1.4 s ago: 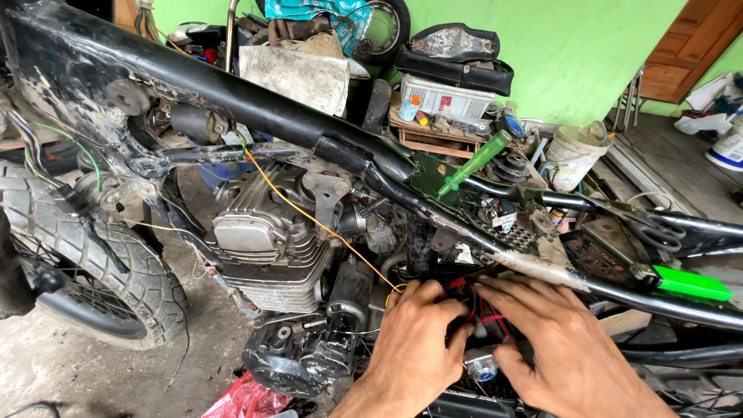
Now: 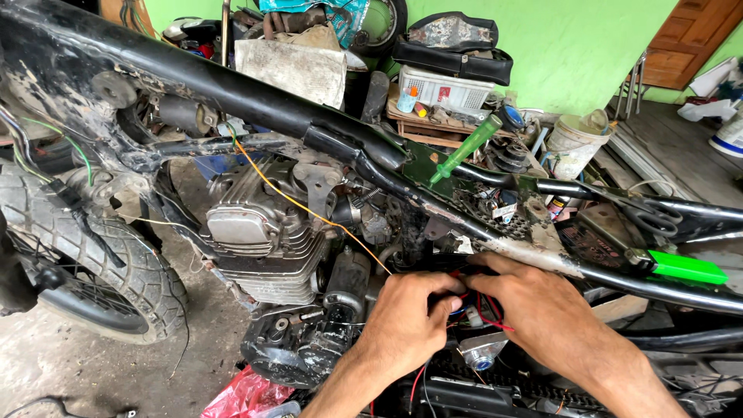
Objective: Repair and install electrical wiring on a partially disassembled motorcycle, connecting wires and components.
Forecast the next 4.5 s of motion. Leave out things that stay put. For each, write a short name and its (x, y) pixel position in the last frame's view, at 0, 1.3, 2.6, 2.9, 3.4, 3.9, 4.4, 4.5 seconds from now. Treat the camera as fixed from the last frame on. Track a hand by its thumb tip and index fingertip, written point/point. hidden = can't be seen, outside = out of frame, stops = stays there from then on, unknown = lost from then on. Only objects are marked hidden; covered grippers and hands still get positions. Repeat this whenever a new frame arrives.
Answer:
bunch of red wires: (483, 311) (468, 315) (473, 324) (475, 317) (472, 317) (467, 322) (465, 326) (464, 327)
left hand: (456, 305)/(467, 296) (439, 314)/(476, 274) (444, 337)/(455, 335) (447, 332)/(461, 326) (451, 323)/(453, 318) (443, 325)/(446, 327) (428, 340)/(427, 342) (424, 344)/(424, 346)
right hand: (490, 312)/(465, 291) (482, 326)/(472, 298) (511, 325)/(482, 306) (502, 326)/(489, 294) (510, 318)/(493, 314) (505, 320)/(476, 311) (498, 322)/(487, 323) (499, 321)/(489, 326)

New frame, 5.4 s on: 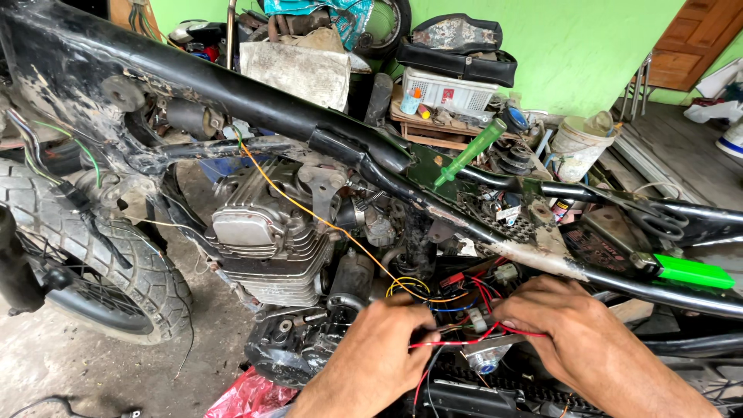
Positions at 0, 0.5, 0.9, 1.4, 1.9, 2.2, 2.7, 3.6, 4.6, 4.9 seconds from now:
bunch of red wires: (471, 340) (470, 339) (469, 333) (460, 337) (436, 339) (435, 334) (462, 331) stops
left hand: (431, 339)/(428, 342) (451, 373)/(433, 365) (433, 332)/(428, 340) (442, 353)/(429, 342) (422, 340)/(428, 343) (424, 336)/(431, 336) (425, 334)/(434, 338) (426, 336)/(438, 336) stops
right hand: (505, 325)/(496, 330) (505, 326)/(499, 329) (523, 342)/(489, 328) (479, 344)/(498, 331) (450, 345)/(454, 334) (449, 344)/(450, 336) (490, 364)/(490, 291) (523, 339)/(508, 312) (516, 334)/(504, 324) (503, 318)/(494, 315)

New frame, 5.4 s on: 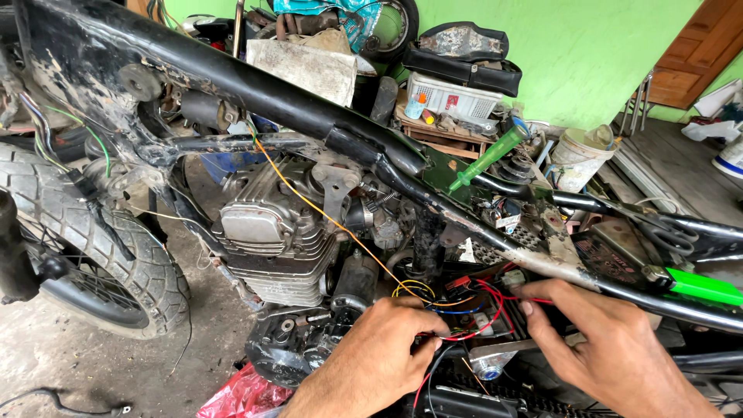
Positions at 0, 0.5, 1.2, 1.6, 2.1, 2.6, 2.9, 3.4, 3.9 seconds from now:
bunch of red wires: (478, 331) (463, 332) (478, 322) (488, 320) (491, 316) (485, 309) (475, 303) (480, 308) (477, 317)
left hand: (436, 339)/(447, 344) (438, 339)/(449, 329) (478, 333)/(470, 321) (476, 329)/(482, 315) (473, 321)/(478, 318) (467, 316)/(471, 298) (455, 301)/(454, 284) (468, 298)/(474, 296) (465, 325)/(463, 319)
right hand: (531, 311)/(522, 299) (497, 327)/(479, 326) (500, 323)/(484, 317) (503, 323)/(489, 315) (512, 318)/(480, 293) (504, 319)/(491, 303) (504, 322)/(492, 310) (506, 312)/(506, 316) (510, 314)/(496, 318)

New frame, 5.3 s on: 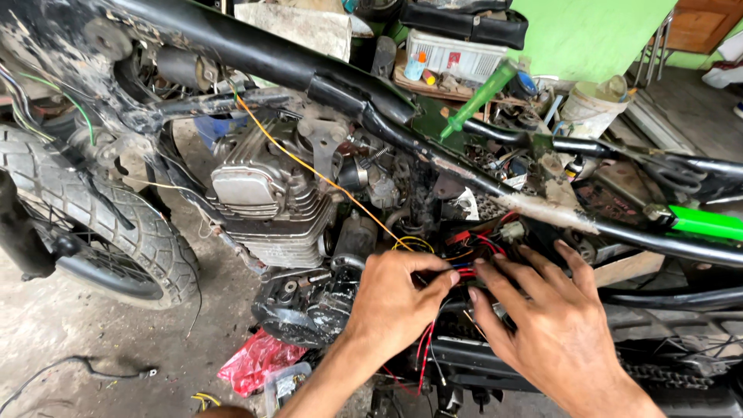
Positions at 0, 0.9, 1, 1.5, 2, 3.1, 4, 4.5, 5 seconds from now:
bunch of red wires: (463, 273) (453, 279) (448, 282) (446, 282) (443, 285) (443, 284) (444, 285) (455, 286) (457, 289)
black scissors: (665, 170) (665, 170) (665, 170) (665, 170) (665, 170) (665, 170) (665, 170) (665, 170) (671, 184)
left hand: (457, 274)/(457, 277) (438, 294)/(439, 296) (427, 301)/(431, 298) (425, 301)/(420, 289) (424, 319)/(419, 301) (427, 312)/(427, 314) (420, 319)/(427, 319) (415, 322)/(419, 322) (418, 316)/(425, 315)
right hand: (474, 289)/(479, 266) (491, 291)/(484, 276) (491, 295)/(483, 278) (496, 294)/(485, 280) (498, 296)/(481, 274) (498, 300)/(486, 280) (495, 297)/(487, 283) (575, 284)/(576, 263) (663, 178)/(684, 186)

